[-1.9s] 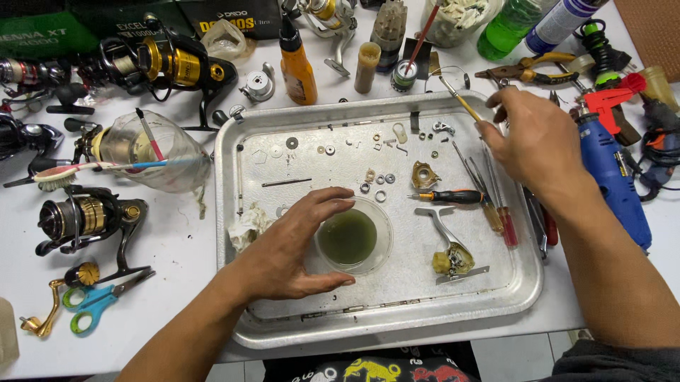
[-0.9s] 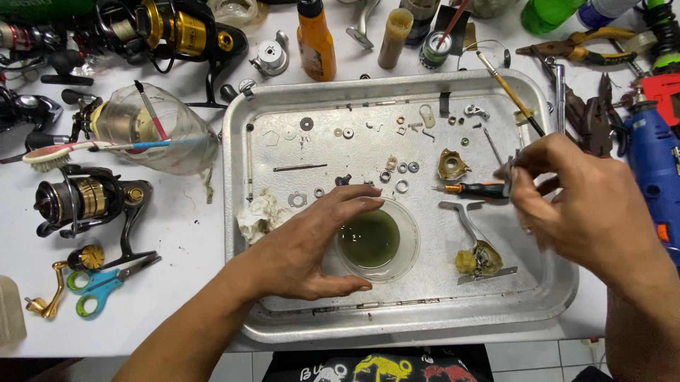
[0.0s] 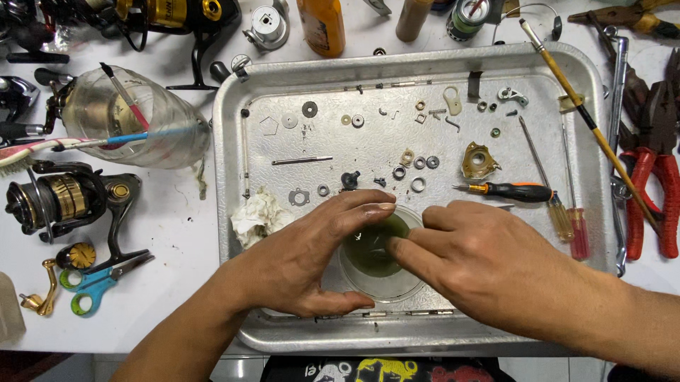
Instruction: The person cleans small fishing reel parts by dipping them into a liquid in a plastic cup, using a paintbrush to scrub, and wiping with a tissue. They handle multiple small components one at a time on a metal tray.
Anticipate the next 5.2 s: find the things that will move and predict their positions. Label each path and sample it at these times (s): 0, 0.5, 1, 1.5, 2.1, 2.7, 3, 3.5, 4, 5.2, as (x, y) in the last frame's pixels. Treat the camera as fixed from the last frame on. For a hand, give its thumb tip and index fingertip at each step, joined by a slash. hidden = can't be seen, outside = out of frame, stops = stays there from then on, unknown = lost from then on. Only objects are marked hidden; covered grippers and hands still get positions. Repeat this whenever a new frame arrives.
metal tweezers: (387, 244) hidden hidden hidden (403, 258) (457, 185) (461, 184) (464, 182) (463, 181) (467, 175)
clear plastic cup of green liquid: (382, 254) (365, 254) (364, 254) (369, 253) (379, 254) (355, 252) (353, 252) (352, 250) (353, 249) (361, 250)
left hand: (372, 304)/(386, 211) (369, 303)/(378, 206) (368, 304)/(379, 206) (368, 304)/(379, 205) (366, 310)/(376, 203) (342, 311)/(357, 198) (340, 311)/(353, 204) (340, 309)/(354, 198) (340, 306)/(354, 197) (352, 313)/(377, 200)
right hand: (409, 257)/(411, 259) (383, 261)/(391, 263) (382, 262)/(387, 261) (383, 258)/(391, 260) (425, 251)/(415, 244) (456, 191)/(456, 177) (462, 188)/(466, 178) (475, 184)/(478, 172) stops

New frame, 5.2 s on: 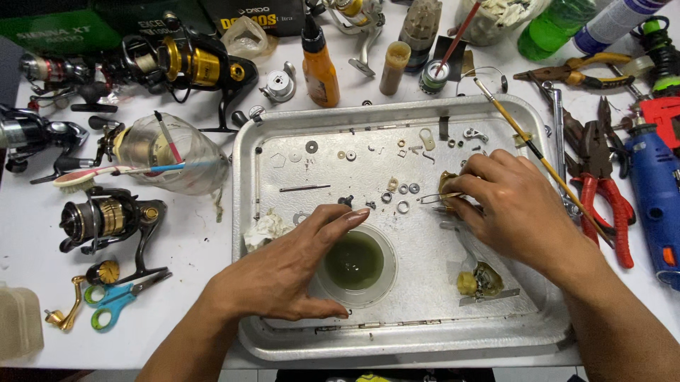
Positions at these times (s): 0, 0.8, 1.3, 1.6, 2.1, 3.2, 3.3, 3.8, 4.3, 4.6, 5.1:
metal tweezers: (440, 197) (443, 188) (441, 195) (439, 196) (439, 195) (348, 161) (347, 162) (351, 168) (340, 180) (338, 177) (421, 159)
crumpled white tissue: (265, 230) (270, 215) (277, 217) (277, 219) (290, 198) (330, 186) (332, 186) (332, 188) (330, 189) (333, 193) (324, 201)
left hand: (345, 314)/(363, 212) (283, 218)/(280, 209) (291, 190)/(286, 182) (282, 192)/(284, 180) (289, 191)/(290, 160) (331, 179)/(342, 156) (329, 198)/(342, 158) (339, 196)/(342, 160) (337, 188)/(338, 164) (329, 181)/(343, 169) (323, 174)/(338, 174)
right hand: (446, 204)/(448, 191) (453, 193)/(455, 182) (451, 198)/(444, 186) (451, 194)/(447, 190) (450, 196)/(447, 190) (349, 158)/(357, 152) (348, 158)/(358, 154) (356, 165)/(365, 161) (347, 177)/(355, 172) (349, 173)/(350, 168) (418, 168)/(421, 153)

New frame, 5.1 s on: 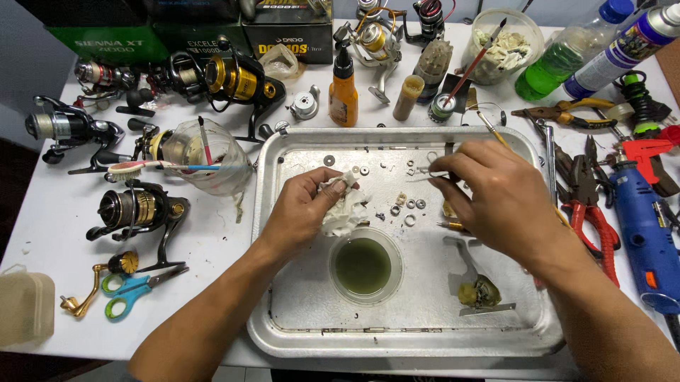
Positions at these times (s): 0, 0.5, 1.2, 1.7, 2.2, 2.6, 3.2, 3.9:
metal tweezers: (433, 174) (445, 208) (445, 195) (363, 168) (357, 176) (376, 163) (362, 173) (366, 168)
crumpled white tissue: (343, 207) (344, 192) (347, 193) (352, 197) (352, 202) stops
left hand: (345, 182)/(356, 184) (341, 176)/(348, 172) (343, 197)/(358, 169) (352, 193)/(360, 180) (346, 180)/(360, 189) (347, 181)/(365, 190) (352, 190)/(362, 192) (359, 181)/(374, 176)
right hand: (431, 182)/(434, 169) (452, 212)/(452, 203) (455, 200)/(457, 191) (361, 170)/(369, 166) (356, 176)/(370, 174) (377, 171)/(375, 162) (370, 176)/(365, 170) (377, 174)/(371, 166)

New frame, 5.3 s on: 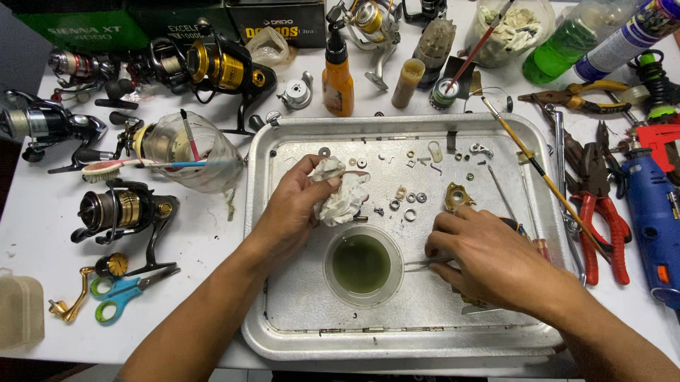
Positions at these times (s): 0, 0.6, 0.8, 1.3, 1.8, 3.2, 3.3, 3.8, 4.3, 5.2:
crumpled white tissue: (340, 192) (348, 201) (347, 200) (342, 202) (344, 203) (323, 184) stops
left hand: (339, 181)/(341, 164) (351, 189)/(349, 177) (355, 187)/(355, 173) (347, 179)/(353, 175) (348, 187)/(354, 175) (327, 172)/(334, 160) (326, 171)/(333, 161) (328, 172)/(335, 163) (331, 172)/(339, 164) (336, 176)/(343, 170)
right hand: (437, 268)/(433, 253) (350, 167)/(356, 164) (359, 161)/(362, 158) (353, 175)/(351, 166) (355, 174)/(359, 169) (412, 219)/(404, 215) (415, 225)/(407, 218) (399, 225)/(402, 218) (403, 214)/(401, 206) (387, 245)/(388, 241)

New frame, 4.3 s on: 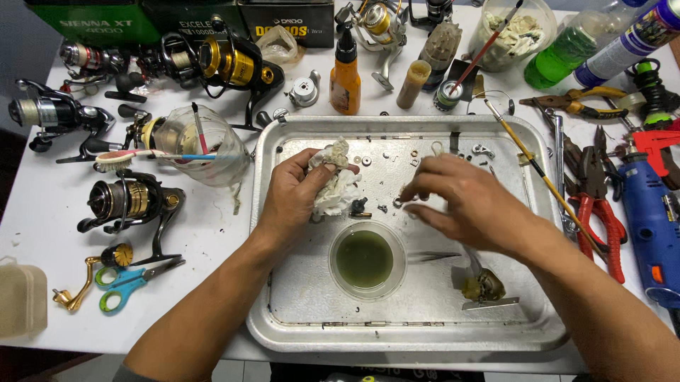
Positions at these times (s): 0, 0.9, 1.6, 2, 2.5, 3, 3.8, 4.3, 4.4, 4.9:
metal tweezers: (433, 256) hidden (424, 258) (433, 237) (372, 269) (366, 269) (366, 270) (367, 270) (370, 269) (400, 254)
crumpled white tissue: (335, 180) (334, 183) (331, 191) (336, 229) (333, 235) (332, 236) (333, 236) (334, 236) (336, 234) (337, 242)
left hand: (340, 167)/(348, 160) (345, 171)/(352, 166) (332, 174)/(353, 161) (364, 244)/(359, 217) (354, 234)/(362, 224) (349, 232)/(352, 235) (357, 238)/(365, 232) (355, 238)/(367, 236) (361, 237)/(350, 241) (355, 245)/(372, 224)
right hand: (409, 210)/(407, 203) (392, 240)/(393, 236) (434, 265)/(444, 257) (437, 248)/(442, 233) (380, 261)/(375, 258) (376, 258)/(372, 255) (369, 256)/(381, 268) (368, 257)/(374, 261) (369, 261)/(379, 261) (409, 254)/(402, 241)

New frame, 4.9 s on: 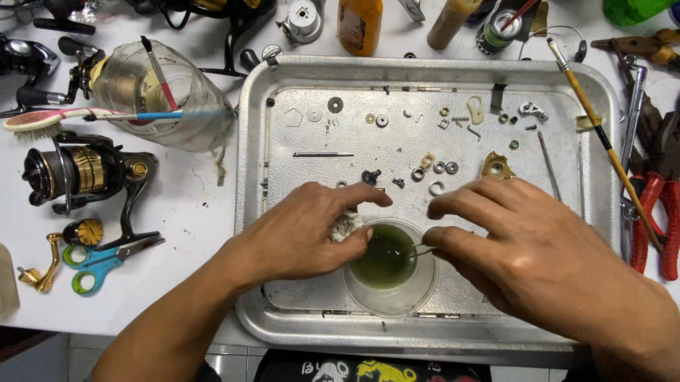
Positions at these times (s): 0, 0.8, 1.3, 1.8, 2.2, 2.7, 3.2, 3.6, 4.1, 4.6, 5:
metal tweezers: (425, 249) (415, 237) (426, 240) (440, 244) (450, 233) (447, 224) (421, 223) (415, 221) (410, 224) (415, 224) (422, 230)
clear plastic cup of green liquid: (390, 265) (402, 268) (400, 275) (402, 268) (408, 248) (408, 243) stops
crumpled white tissue: (345, 227) (347, 253) (344, 248) (358, 236) (354, 230) stops
left hand: (367, 234)/(390, 205) (376, 265)/(395, 198) (378, 259)/(355, 246) (385, 239)/(401, 220) (372, 231)/(398, 204) (370, 226)/(394, 198) (371, 226)/(390, 198) stops
right hand: (438, 253)/(430, 236) (434, 251)/(432, 239) (418, 241)/(397, 237) (457, 250)/(451, 236) (480, 248)/(466, 232) (485, 241)/(468, 226) (461, 222)/(437, 222) (438, 228)/(430, 226) (434, 230)/(424, 227) (443, 228)/(426, 225) (456, 236)/(435, 225)

